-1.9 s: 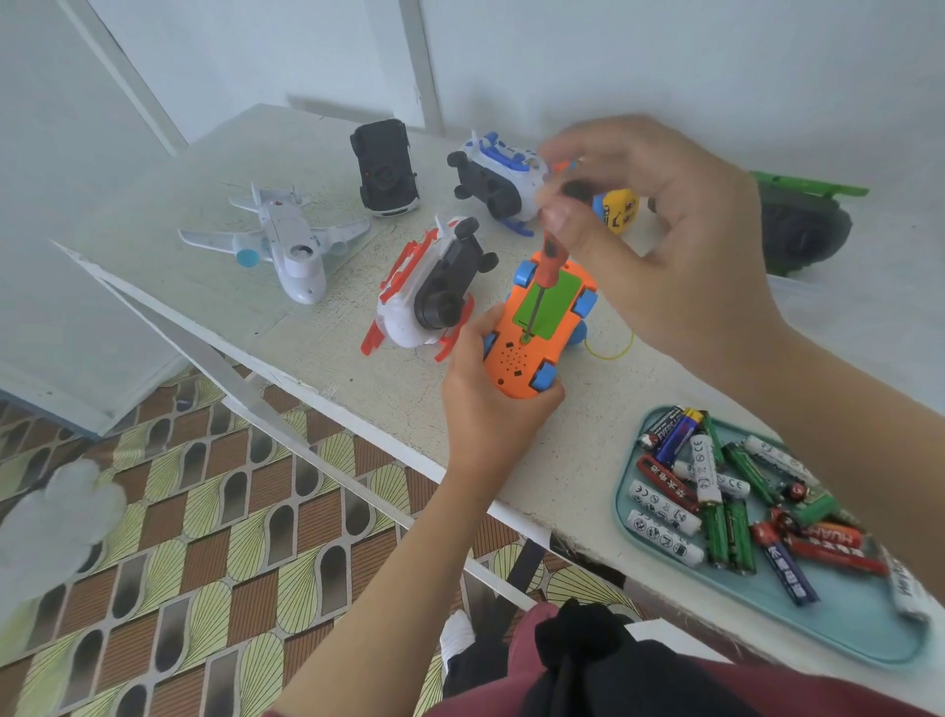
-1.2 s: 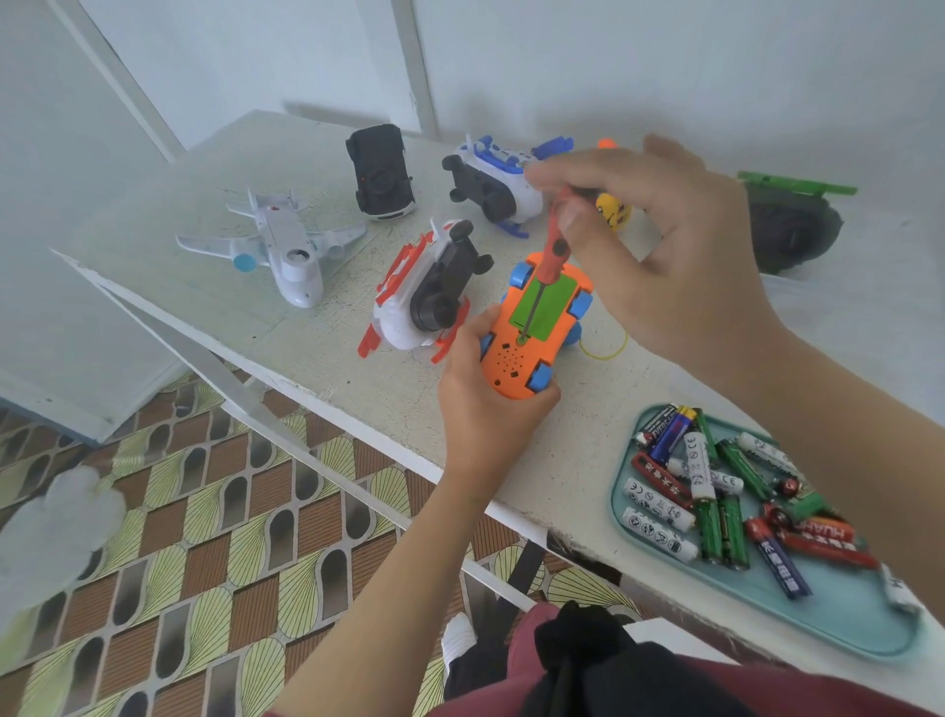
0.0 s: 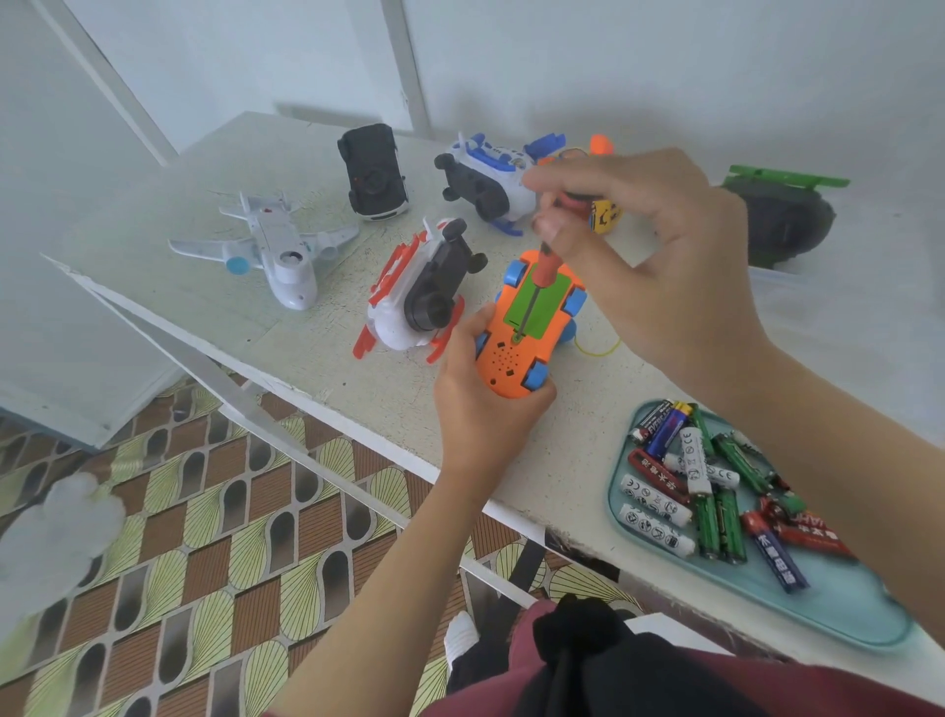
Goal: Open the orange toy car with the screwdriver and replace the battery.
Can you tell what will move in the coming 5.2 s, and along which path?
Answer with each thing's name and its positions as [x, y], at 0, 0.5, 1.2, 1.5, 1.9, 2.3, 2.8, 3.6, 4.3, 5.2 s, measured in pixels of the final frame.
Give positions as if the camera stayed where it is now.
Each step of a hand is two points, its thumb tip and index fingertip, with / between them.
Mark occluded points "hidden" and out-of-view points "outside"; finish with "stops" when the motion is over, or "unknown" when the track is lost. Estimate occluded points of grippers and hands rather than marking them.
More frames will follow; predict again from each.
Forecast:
orange toy car: [527, 324] [530, 323] [541, 309] [539, 305] [537, 286] [528, 278] [536, 285] stops
red-handled screwdriver: [548, 263] [623, 310] [631, 369] [619, 373] [571, 391] [558, 384] [571, 374] [574, 376] [580, 375] [631, 350]
left hand: [543, 382]/[493, 309] [540, 379]/[492, 307] [527, 367]/[519, 296] [526, 364]/[518, 292] [529, 339]/[528, 280] [532, 299]/[525, 274] [526, 334]/[525, 275] [555, 319]/[545, 278] [551, 325]/[545, 281] [535, 323]/[514, 257]
right hand: [551, 193]/[535, 165] [606, 311]/[627, 304] [625, 368]/[640, 392] [614, 368]/[626, 393] [559, 389]/[561, 406] [545, 382]/[548, 400] [561, 374]/[553, 390] [570, 379]/[551, 391] [571, 379]/[559, 391] [617, 332]/[593, 379]

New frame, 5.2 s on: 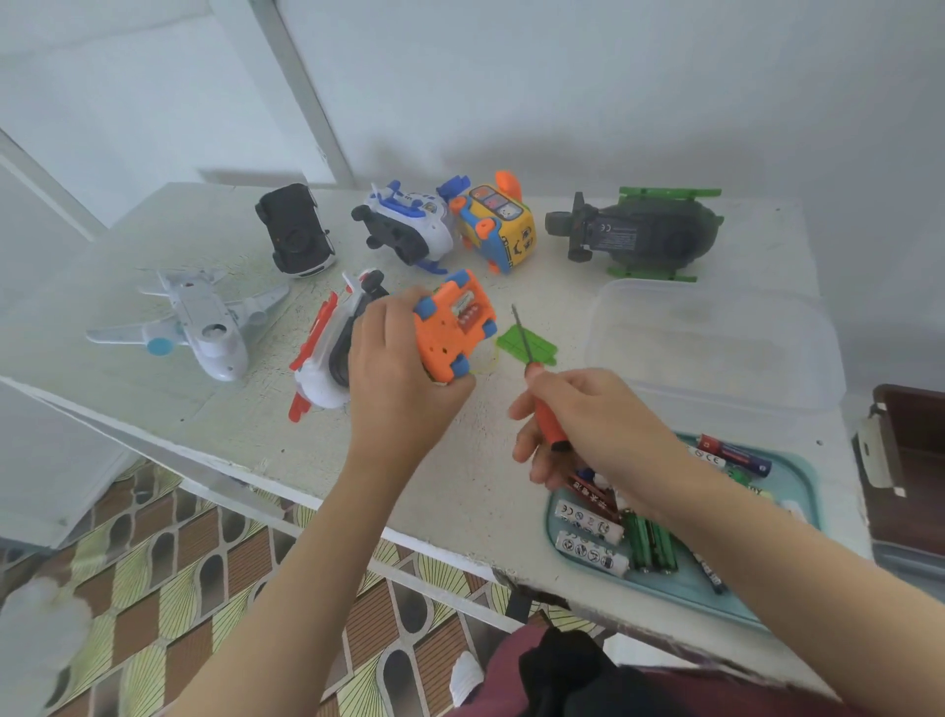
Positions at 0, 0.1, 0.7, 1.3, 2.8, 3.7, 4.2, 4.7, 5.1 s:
orange toy car: [449, 325] [454, 311] [563, 267] [618, 220] [666, 241] [643, 252] [648, 246] [637, 231] [639, 228]
red-handled screwdriver: [537, 381] [565, 329] [691, 230] [786, 268] [833, 306] [804, 280] [755, 300] [689, 311] [723, 311]
red battery: [470, 315] [470, 315] [470, 315] [470, 315] [705, 239] [677, 366] stops
left hand: [455, 363]/[422, 304] [460, 347]/[415, 287] [540, 318]/[507, 238] [619, 273]/[578, 201] [642, 276]/[627, 216] [631, 290]/[607, 226] [637, 283]/[604, 223] [627, 273]/[602, 218] [613, 272]/[608, 215]
right hand: [522, 366]/[507, 414] [550, 326]/[542, 369] [679, 233]/[666, 281] [783, 280]/[756, 282] [827, 303]/[794, 333] [805, 276]/[808, 311] [753, 300]/[743, 337] [673, 310]/[681, 343] [711, 303]/[706, 337]

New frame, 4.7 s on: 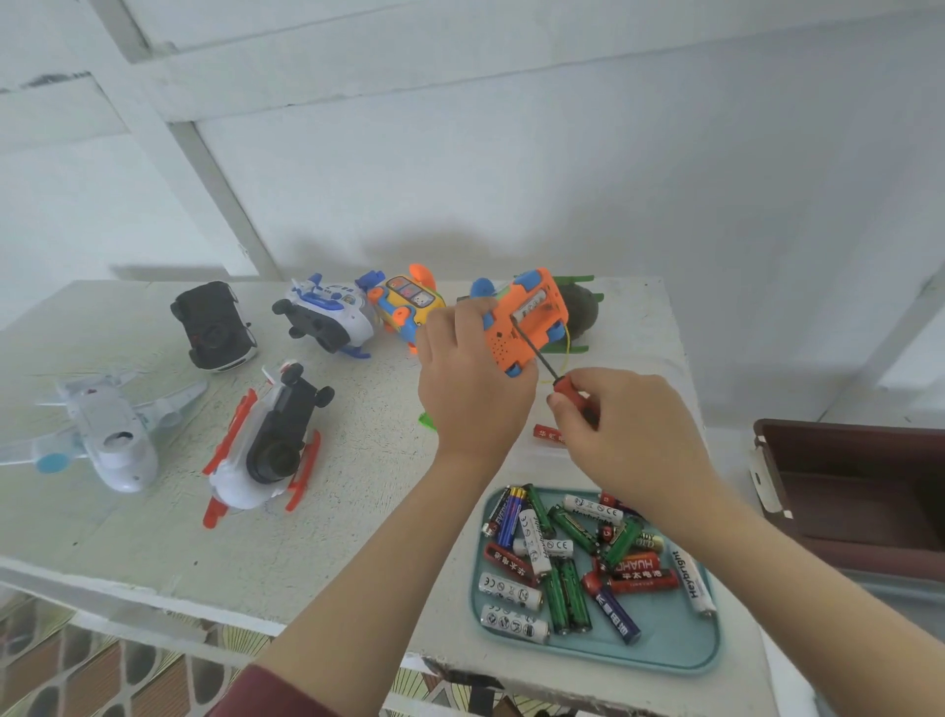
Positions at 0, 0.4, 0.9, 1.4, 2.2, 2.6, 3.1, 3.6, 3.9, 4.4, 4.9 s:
orange toy car: [521, 319] [523, 316] [533, 329] [512, 332] [363, 381] [356, 456] [358, 465] [368, 464] stops
red-handled screwdriver: [564, 387] [592, 383] [585, 393] [607, 435] [474, 502] [418, 503] stops
white battery: [529, 306] [529, 306] [545, 316] [540, 339] [515, 407] stops
blue and yellow battery: [509, 516] [509, 516] [509, 516] [509, 516] hidden hidden [497, 514] [372, 432] [358, 441] [375, 440] [376, 440]
left hand: [519, 354]/[491, 310] [509, 353]/[495, 308] [522, 360]/[493, 313] [499, 367]/[480, 317] [393, 409]/[323, 400] [393, 474]/[321, 466] [364, 493]/[323, 446] [405, 503]/[340, 440] stops
right hand: [553, 386]/[564, 413] [583, 377]/[586, 405] [575, 395]/[583, 423] [597, 431]/[608, 470] [461, 477]/[516, 485] [453, 460]/[483, 461] [474, 499]/[498, 486] [370, 410]/[380, 396] [355, 420]/[373, 406] [371, 414]/[383, 405] [412, 427]/[395, 424]

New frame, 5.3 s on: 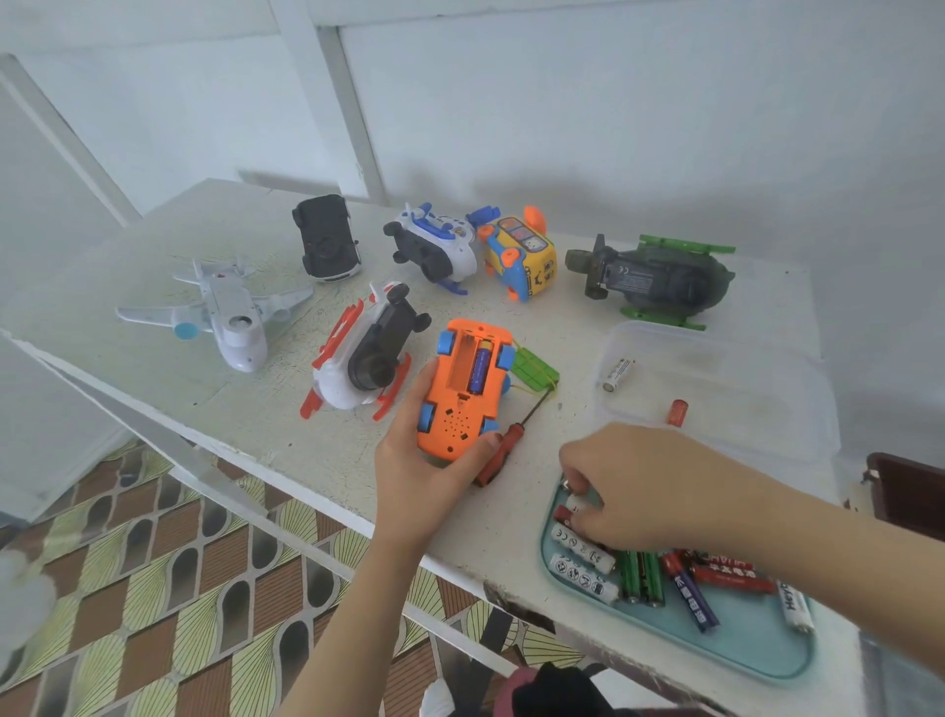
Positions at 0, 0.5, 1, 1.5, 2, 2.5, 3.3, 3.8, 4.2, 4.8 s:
red-handled screwdriver: [512, 435] [512, 435] [512, 435] [512, 435] [512, 435] [512, 435] [512, 435] [512, 435] [512, 435] [488, 449]
white battery: [583, 504] [490, 358] [477, 358] [464, 358] [453, 357] [447, 362] [445, 363] [451, 360] [406, 359] [406, 359]
left hand: [499, 440]/[440, 368] [497, 442]/[440, 369] [487, 433]/[433, 351] [493, 434]/[436, 357] [489, 432]/[426, 359] [491, 438]/[425, 360] [492, 439]/[431, 365] [495, 436]/[430, 358] [508, 454]/[429, 365] [492, 446]/[418, 369]
right hand: [568, 491]/[575, 478] [486, 345]/[487, 346] [420, 367]/[433, 350] [451, 376]/[479, 299] [440, 378]/[471, 328] [433, 389]/[443, 296] [449, 362]/[463, 374] [449, 375]/[478, 300] [450, 350]/[454, 322] [506, 405]/[525, 407]

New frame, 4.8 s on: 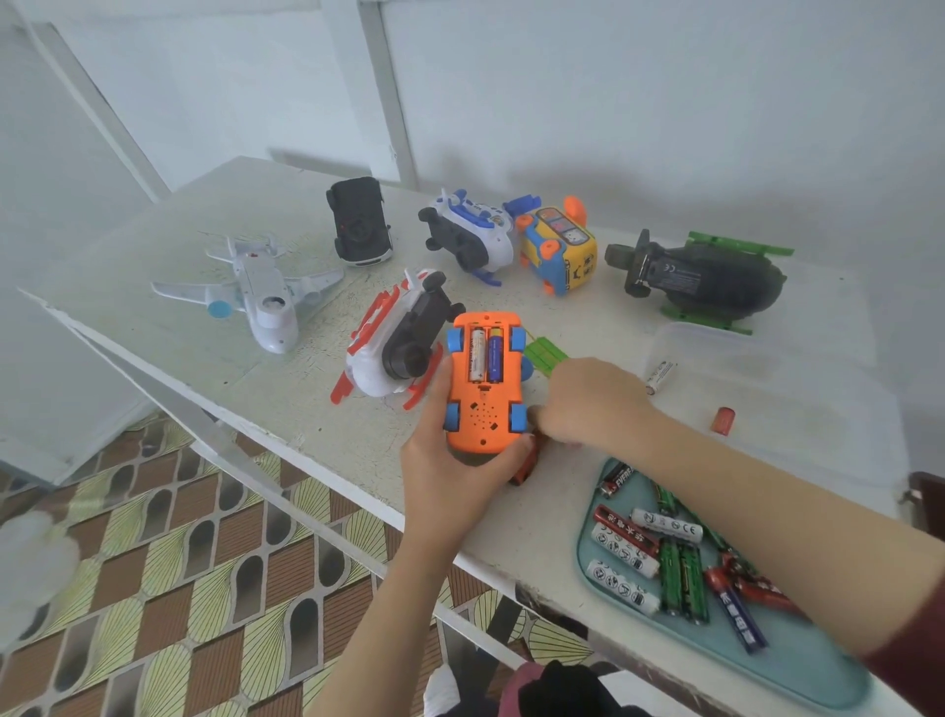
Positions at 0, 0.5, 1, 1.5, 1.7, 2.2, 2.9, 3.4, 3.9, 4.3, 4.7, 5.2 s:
orange toy car: [486, 381] [463, 372] [462, 374] [472, 370] stops
red-handled screwdriver: [532, 449] [549, 479] [499, 447] stops
green battery cover: [546, 355] [546, 355] [540, 353] [497, 276] [472, 330] [467, 344] stops
left hand: [529, 444]/[455, 361] [515, 426]/[433, 357] [521, 425]/[424, 353] [484, 421]/[434, 359] [483, 420]/[437, 357] [485, 419]/[439, 355] [486, 424]/[444, 359] [488, 420]/[442, 355] [488, 421]/[474, 366] stops
right hand: [541, 403]/[563, 406] [540, 444]/[569, 471] [550, 351]/[570, 346] [516, 275]/[530, 251] [489, 332]/[516, 300] [486, 336]/[512, 311] [484, 333]/[509, 312] [483, 332]/[513, 311] [483, 338]/[503, 340] [550, 344]/[553, 353] [591, 377]/[591, 382] [528, 360]/[531, 369]

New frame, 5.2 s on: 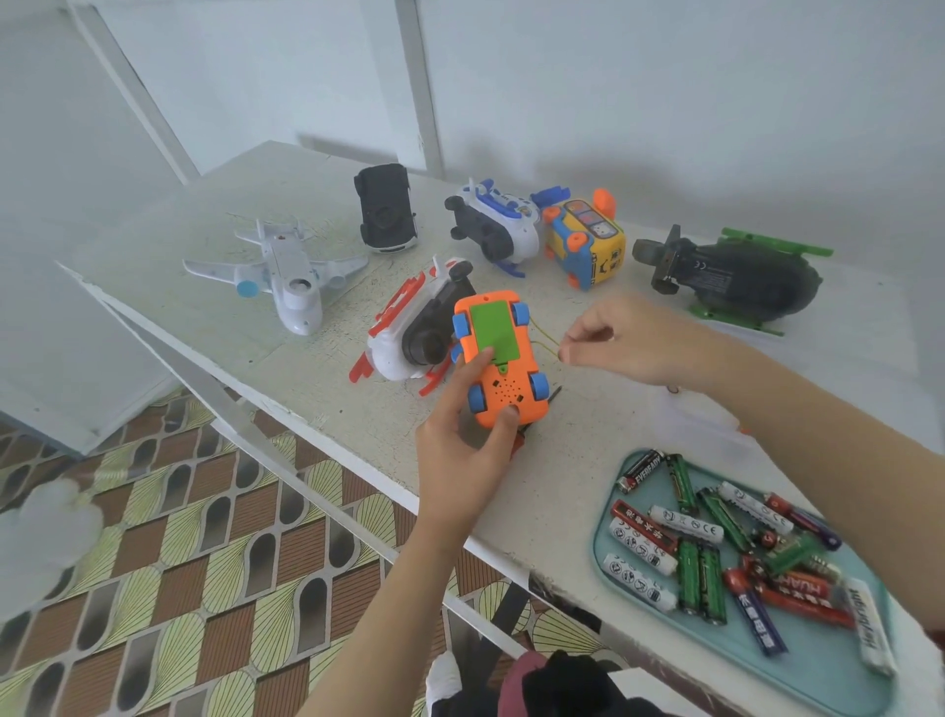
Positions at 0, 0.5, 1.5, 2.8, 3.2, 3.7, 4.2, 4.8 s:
red-handled screwdriver: [524, 433] [524, 433] [524, 433] [524, 433] [514, 451] [516, 474] [544, 330] [545, 303]
left hand: [503, 408]/[492, 359] [513, 415]/[460, 340] [510, 413]/[459, 344] [507, 409]/[466, 339] [504, 410]/[468, 339] [500, 411]/[469, 336] [511, 411]/[469, 339] [511, 409]/[462, 344]
right hand: [552, 351]/[554, 361] [507, 358]/[502, 364] [502, 364]/[510, 332] [499, 452]/[514, 461] [516, 499]/[507, 492] [521, 478]/[518, 474] [553, 290]/[535, 242] [563, 270]/[547, 240]

